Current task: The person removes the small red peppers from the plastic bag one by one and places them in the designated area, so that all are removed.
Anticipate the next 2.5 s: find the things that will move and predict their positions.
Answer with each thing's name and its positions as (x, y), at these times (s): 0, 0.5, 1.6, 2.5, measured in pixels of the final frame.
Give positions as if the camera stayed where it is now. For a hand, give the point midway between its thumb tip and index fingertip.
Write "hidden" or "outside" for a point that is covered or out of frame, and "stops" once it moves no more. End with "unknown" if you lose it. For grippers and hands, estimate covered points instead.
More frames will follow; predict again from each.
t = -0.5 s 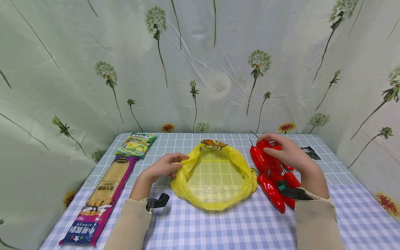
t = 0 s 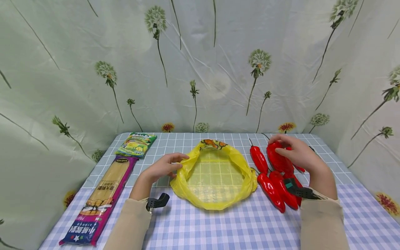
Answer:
small red pepper: (279, 158) (290, 159) (307, 170) (307, 175)
right hand: (270, 148) (277, 148) (297, 160) (299, 166)

